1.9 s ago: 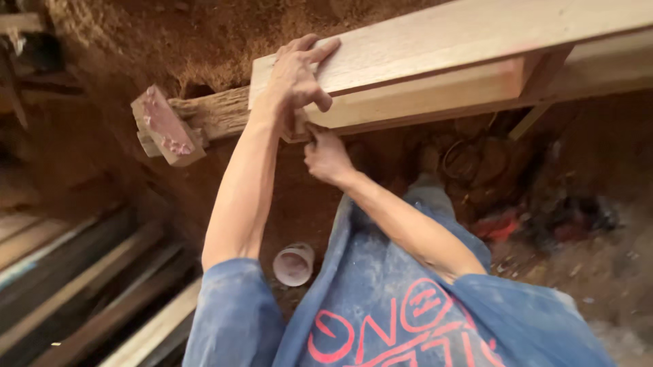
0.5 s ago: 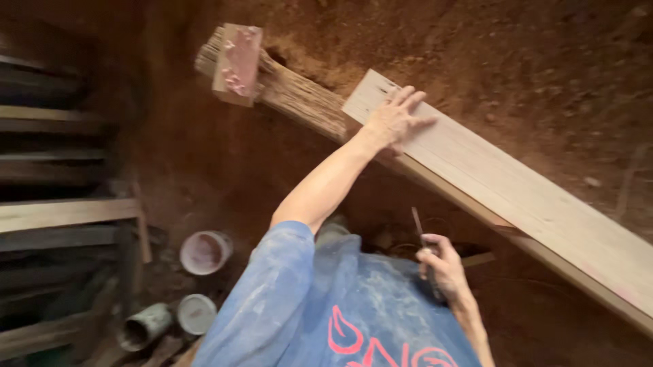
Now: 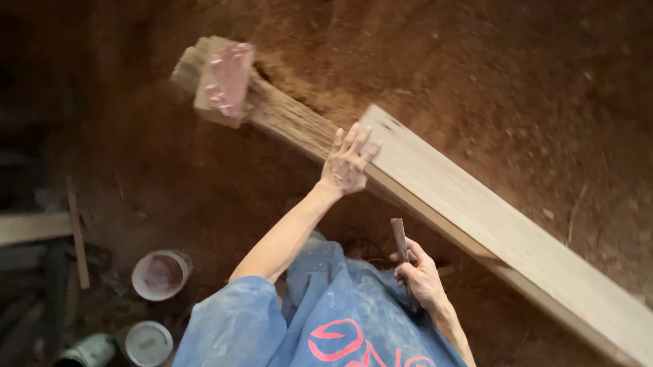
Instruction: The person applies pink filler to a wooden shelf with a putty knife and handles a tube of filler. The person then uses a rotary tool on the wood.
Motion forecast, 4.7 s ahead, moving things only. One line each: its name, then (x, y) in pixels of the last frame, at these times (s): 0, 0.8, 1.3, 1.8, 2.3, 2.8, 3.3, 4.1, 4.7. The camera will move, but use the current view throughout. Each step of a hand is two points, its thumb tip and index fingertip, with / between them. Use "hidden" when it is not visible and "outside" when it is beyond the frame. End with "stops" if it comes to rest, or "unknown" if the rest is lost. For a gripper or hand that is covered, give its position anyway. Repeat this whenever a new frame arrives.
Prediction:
long wooden box shelf with divider: (497, 228) (338, 121) (338, 121) (338, 121) (338, 121) (338, 121) (470, 182) (466, 185) (461, 187)
putty knife: (402, 255) (240, 114) (238, 101) (244, 101) (234, 82) (358, 132) (420, 126) (412, 120) (413, 122)
left hand: (360, 166)/(381, 142) (222, 105)/(217, 109) (222, 104)/(216, 108) (222, 104)/(217, 108) (222, 106)/(216, 109) (242, 125)/(238, 127) (371, 138)/(359, 129) stops
right hand: (398, 267)/(395, 238) (249, 124)/(234, 111) (249, 115)/(232, 100) (251, 121)/(242, 98) (240, 95)/(240, 88) (353, 137)/(345, 124) (424, 134)/(412, 123) (418, 130)/(408, 121) (426, 132)/(407, 124)

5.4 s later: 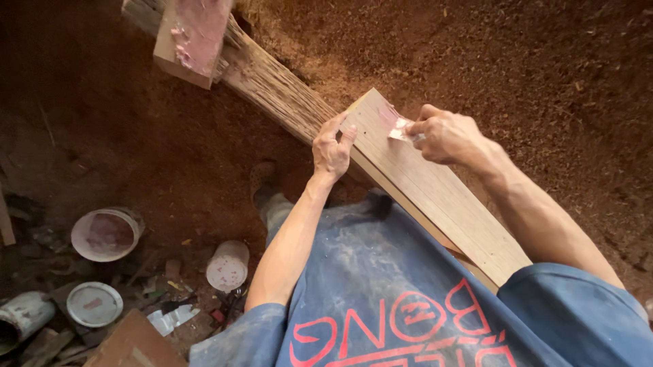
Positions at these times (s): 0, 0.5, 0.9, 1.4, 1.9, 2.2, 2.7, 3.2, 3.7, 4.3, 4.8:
long wooden box shelf with divider: (444, 204) (450, 204) (457, 210) (461, 217) (438, 197) (411, 177) (531, 241) (544, 298) (463, 265) (446, 218) (453, 221)
putty knife: (410, 133) (421, 108) (423, 137) (374, 156) (380, 163) (397, 117) (416, 253) (437, 346) (440, 353) (529, 363) (524, 350)
left hand: (354, 126)/(345, 113) (354, 127)/(345, 113) (354, 127)/(345, 113) (343, 129)/(346, 118) (347, 132)/(351, 121) (349, 132)/(353, 122) (368, 137)/(370, 119) (452, 254)/(502, 245) (431, 212)/(444, 210) (418, 172)/(428, 167) (419, 175)/(432, 172)
right hand: (421, 142)/(406, 131) (426, 122)/(416, 111) (432, 149)/(417, 137) (369, 169)/(372, 157) (374, 163)/(376, 153) (403, 137)/(385, 118) (417, 268)/(416, 247) (442, 334)/(441, 323) (452, 344)/(450, 335) (523, 360)/(536, 357) (517, 354)/(519, 347)

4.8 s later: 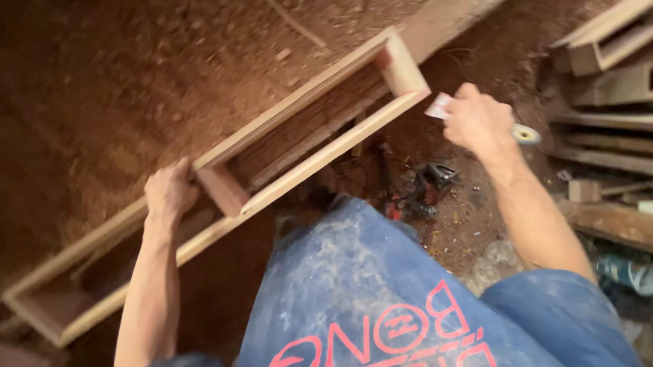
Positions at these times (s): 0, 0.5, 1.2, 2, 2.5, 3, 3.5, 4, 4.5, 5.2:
putty knife: (451, 111) (294, 227) (267, 246) (258, 243) (262, 250) (272, 225) (261, 251) (235, 260) (232, 273) (230, 270)
left hand: (192, 182)/(195, 161) (175, 189)/(178, 177) (157, 203)/(158, 192) (157, 202)/(158, 193) (156, 201)/(158, 194) (157, 199)/(158, 192) (154, 199)/(158, 192) (158, 201)/(158, 193) stops
right hand: (450, 123)/(446, 114) (297, 238)/(289, 217) (262, 252)/(258, 233) (254, 251)/(252, 229) (257, 254)/(256, 233) (275, 239)/(263, 221) (253, 255)/(253, 232) (227, 270)/(232, 245) (224, 275)/(225, 251) (225, 272)/(221, 250)

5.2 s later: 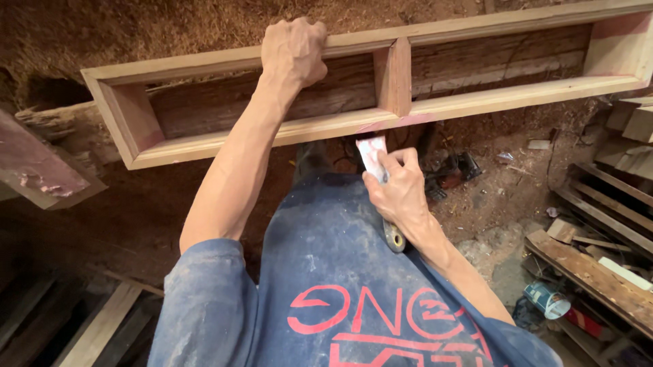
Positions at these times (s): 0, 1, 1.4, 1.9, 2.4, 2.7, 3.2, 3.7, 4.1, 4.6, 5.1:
long wooden box shelf with divider: (394, 80) (386, 99) (387, 78) outside outside (624, 59) (494, 33) (482, 64) (493, 68) (491, 54) (494, 56)
putty knife: (377, 170) (448, 158) (465, 139) (621, 169) (587, 175) (577, 195) (556, 196) (598, 177) outside outside outside
left hand: (308, 56)/(311, 44) (288, 141)/(254, 156) (311, 110)/(269, 115) outside unknown
right hand: (369, 170)/(379, 146) (429, 144)/(430, 120) (456, 137)/(461, 110) (635, 153)/(651, 135) (603, 163)/(610, 151) (592, 183)/(596, 177) (567, 184)/(569, 179) (611, 164)/(611, 155) outside outside outside

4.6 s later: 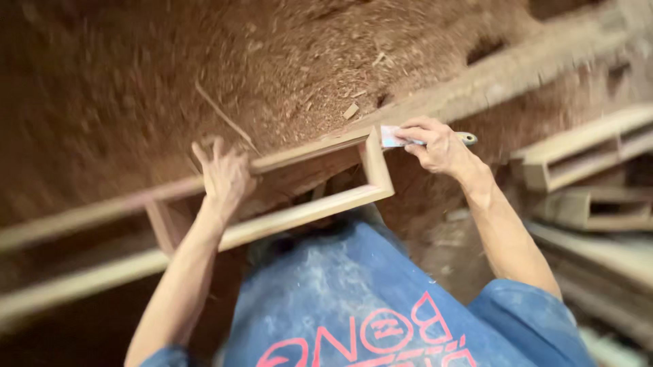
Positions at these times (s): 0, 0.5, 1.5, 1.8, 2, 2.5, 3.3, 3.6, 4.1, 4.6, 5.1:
long wooden box shelf with divider: (168, 226) (179, 224) (176, 223) (176, 223) (176, 223) (182, 216) (271, 184) (272, 189) (268, 189) (281, 185) (205, 213)
putty knife: (410, 138) (398, 113) (404, 135) (372, 155) (366, 163) (354, 164) (306, 185) (306, 184) (308, 184) (308, 183) (325, 177)
left hand: (254, 177)/(249, 155) (264, 172)/(248, 142) (346, 163)/(324, 151) (380, 169)/(374, 150) (388, 171)/(377, 160) (373, 173)/(366, 169) (320, 179)/(321, 183) (320, 179)/(320, 181) (322, 179)/(322, 181) (323, 179)/(322, 181) (342, 182)/(339, 181)
right hand: (409, 148)/(398, 132) (405, 125)/(388, 122) (404, 129)/(387, 124) (372, 143)/(362, 134) (367, 142)/(361, 117) (382, 142)/(372, 131) (397, 119)/(374, 131) (391, 116)/(373, 134) (393, 115)/(372, 139) (418, 170)/(387, 175) (391, 158)/(368, 150)

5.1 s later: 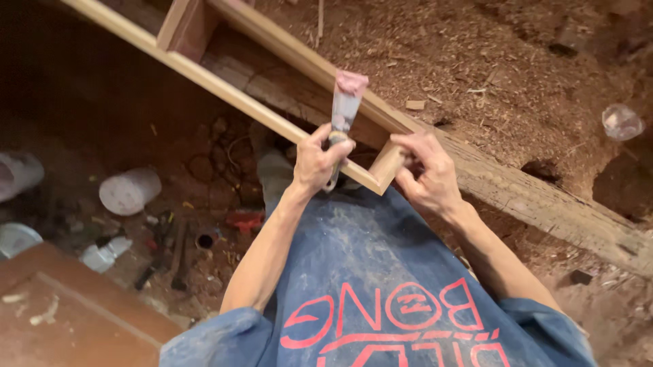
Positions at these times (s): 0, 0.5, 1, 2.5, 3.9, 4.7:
long wooden box shelf with divider: (214, 46) (191, 21) (197, 33) (193, 24) (203, 25) (206, 25)
putty knife: (341, 124) (345, 145) (309, 113) (307, 114) (310, 115) (413, 220)
left hand: (349, 142)/(347, 140) (348, 165)/(349, 155) (318, 132)/(318, 127) (314, 128)/(315, 126) (315, 132)/(314, 130) (343, 156)/(348, 138)
right hand: (404, 166)/(396, 140) (369, 133)/(382, 107) (395, 198)/(386, 178) (383, 211)/(378, 188) (377, 230)/(376, 204) (412, 227)/(416, 209)

